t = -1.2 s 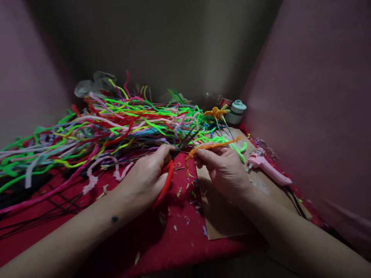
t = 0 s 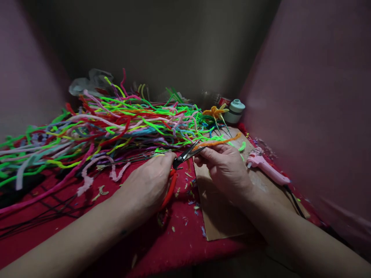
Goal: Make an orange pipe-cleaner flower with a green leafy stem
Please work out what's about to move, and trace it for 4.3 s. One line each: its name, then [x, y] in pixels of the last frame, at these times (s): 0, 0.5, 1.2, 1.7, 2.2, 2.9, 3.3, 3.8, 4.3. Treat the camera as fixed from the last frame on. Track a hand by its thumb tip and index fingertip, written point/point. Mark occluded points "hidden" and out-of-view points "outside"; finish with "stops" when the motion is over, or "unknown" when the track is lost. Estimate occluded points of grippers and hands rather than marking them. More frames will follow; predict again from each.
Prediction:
scissors with red and yellow handles: [175, 164] [175, 165] [174, 165] [174, 165] [171, 163] [165, 158] [172, 159] [165, 158] [164, 155]
orange pipe cleaner: [216, 143] [216, 144] [216, 143] [215, 143] [210, 145] [234, 134] [216, 134] [213, 139] [208, 150]
left hand: [168, 173]/[176, 163] [166, 174]/[175, 168] [163, 173]/[174, 160] [160, 177]/[173, 164] unknown
right hand: [199, 147]/[197, 148] [199, 150]/[198, 151] [198, 152]/[198, 152] [198, 151]/[197, 151] [193, 154]/[191, 154] [187, 163]/[188, 165] [185, 164]/[187, 163] [187, 165]/[191, 162] [188, 161]/[187, 164]

